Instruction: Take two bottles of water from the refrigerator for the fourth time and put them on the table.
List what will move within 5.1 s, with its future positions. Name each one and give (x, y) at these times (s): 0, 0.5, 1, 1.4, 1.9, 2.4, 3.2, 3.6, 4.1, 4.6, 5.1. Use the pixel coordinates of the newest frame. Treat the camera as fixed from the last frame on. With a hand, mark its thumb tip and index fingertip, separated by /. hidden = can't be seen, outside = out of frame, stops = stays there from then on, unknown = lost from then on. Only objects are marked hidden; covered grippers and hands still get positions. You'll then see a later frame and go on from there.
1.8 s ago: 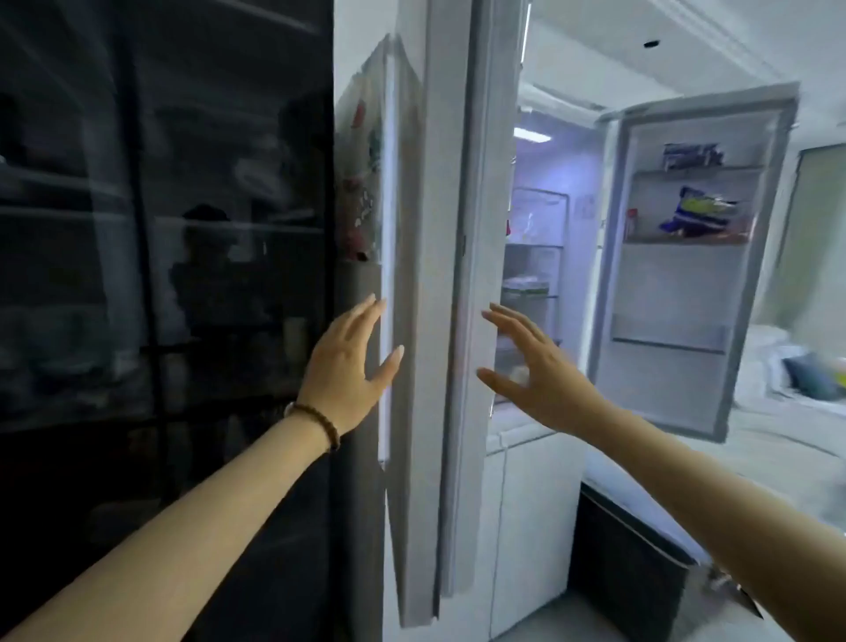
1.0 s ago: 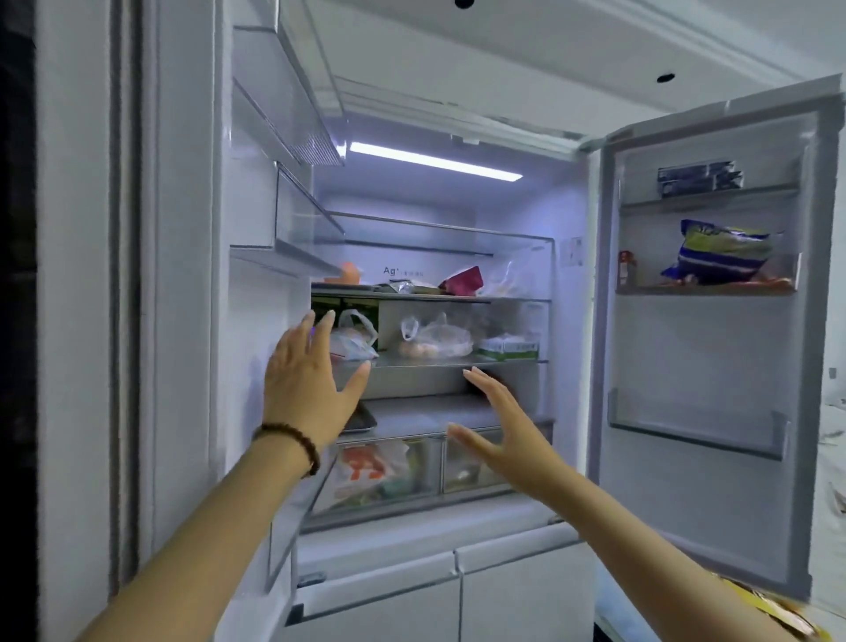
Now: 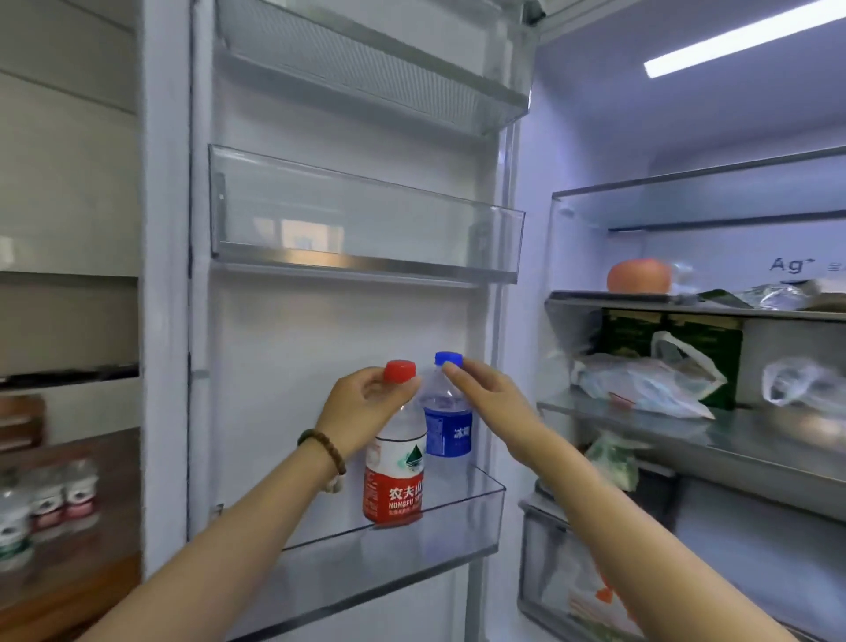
red-capped water bottle with red and white label: (395, 463) (400, 464) (351, 357) outside outside outside outside (33, 455) (48, 476) (49, 489) (49, 486)
blue-capped water bottle with blue label: (448, 434) (453, 440) (448, 370) (179, 397) outside outside (52, 445) (69, 454) (79, 474) stops
left hand: (418, 375)/(407, 368) (421, 375)/(414, 369) (351, 201)/(353, 213) outside/(19, 196) outside outside (9, 410)/(9, 412) (50, 430)/(48, 430) (61, 460)/(57, 457) (59, 476)/(55, 472) (58, 475)/(56, 472)
right hand: (445, 366)/(438, 360) (444, 361)/(440, 362) (449, 235)/(436, 236) (144, 201)/(159, 211) outside outside (48, 410)/(59, 409) (66, 430)/(71, 423) (72, 457)/(80, 450) (69, 464)/(77, 456) (71, 468)/(78, 458)

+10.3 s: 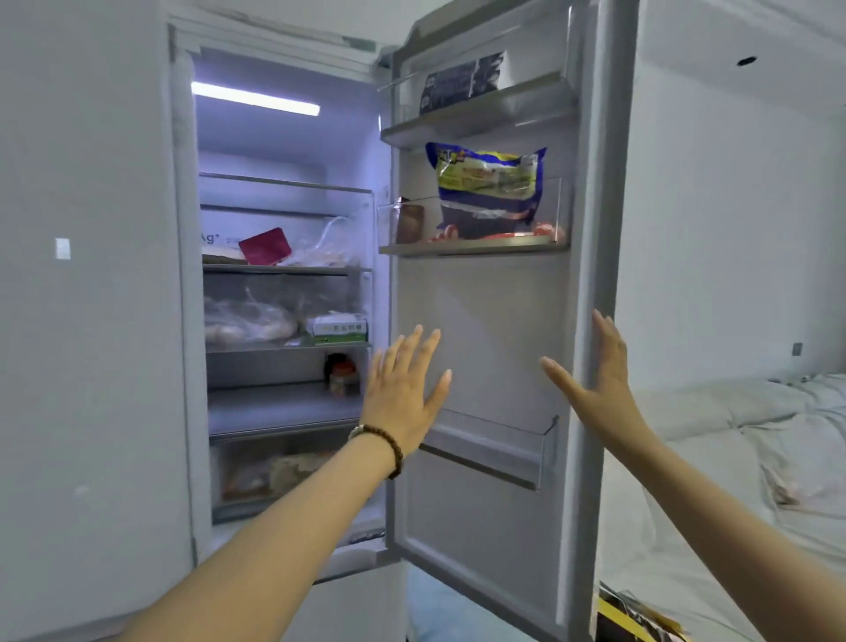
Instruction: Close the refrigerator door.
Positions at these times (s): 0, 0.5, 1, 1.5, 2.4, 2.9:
right refrigerator door with energy label: (502, 311) (503, 302) (426, 307) (332, 310) (335, 269) (336, 297)
left hand: (446, 370)/(434, 328) (590, 348)/(554, 314) (529, 325)/(452, 276) (281, 303)/(229, 283) (212, 339)/(199, 306) (217, 341)/(203, 309)
right hand: (544, 361)/(594, 310) (611, 354)/(591, 351) (540, 347)/(507, 325) (328, 379)/(325, 338) (245, 356)/(253, 321) (253, 360)/(255, 326)

